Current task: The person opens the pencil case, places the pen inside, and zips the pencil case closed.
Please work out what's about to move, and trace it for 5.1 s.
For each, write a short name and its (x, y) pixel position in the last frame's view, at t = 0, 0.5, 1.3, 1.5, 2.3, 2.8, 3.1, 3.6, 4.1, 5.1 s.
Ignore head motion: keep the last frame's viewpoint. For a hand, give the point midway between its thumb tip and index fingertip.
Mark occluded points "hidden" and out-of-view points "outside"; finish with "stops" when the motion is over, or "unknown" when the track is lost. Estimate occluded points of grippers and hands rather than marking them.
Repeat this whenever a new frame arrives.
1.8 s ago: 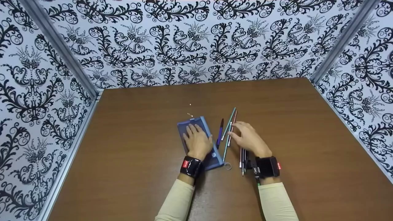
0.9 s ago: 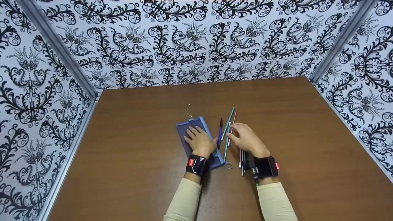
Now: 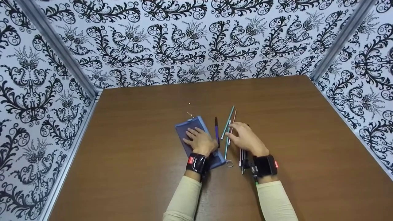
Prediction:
left hand: (207, 135) (206, 136) (203, 131) (204, 129) stops
right hand: (229, 132) (229, 131) (229, 130) (228, 129) (227, 126) (229, 129) (231, 131) (222, 133) (220, 135) (221, 137)

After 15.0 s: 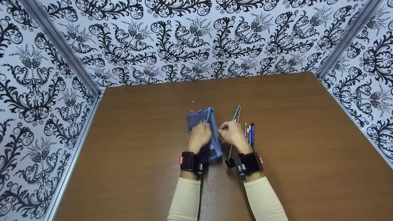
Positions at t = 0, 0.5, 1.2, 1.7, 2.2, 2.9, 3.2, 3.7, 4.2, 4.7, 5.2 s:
right hand: (219, 133) (224, 132) (230, 133) (233, 133) (233, 136) (233, 137) (232, 138) stops

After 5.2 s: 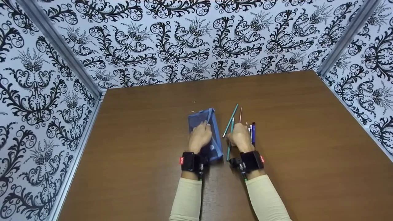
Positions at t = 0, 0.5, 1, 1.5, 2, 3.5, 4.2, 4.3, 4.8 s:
teal pencil with white end: (230, 139) (230, 138) (230, 137) (230, 136) (230, 135) (231, 131) (234, 128) stops
right hand: (232, 138) (232, 137) (231, 135) (231, 133) (231, 132) (232, 129) (236, 125) stops

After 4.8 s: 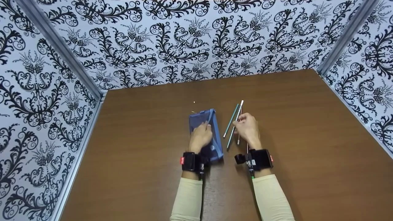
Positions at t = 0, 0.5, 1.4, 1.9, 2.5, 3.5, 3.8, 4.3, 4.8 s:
teal pencil with white end: (235, 125) (235, 124) (235, 123) (235, 123) (234, 122) (231, 122) (229, 123) stops
right hand: (238, 122) (237, 121) (237, 120) (238, 119) (237, 120) (233, 121) (232, 122) stops

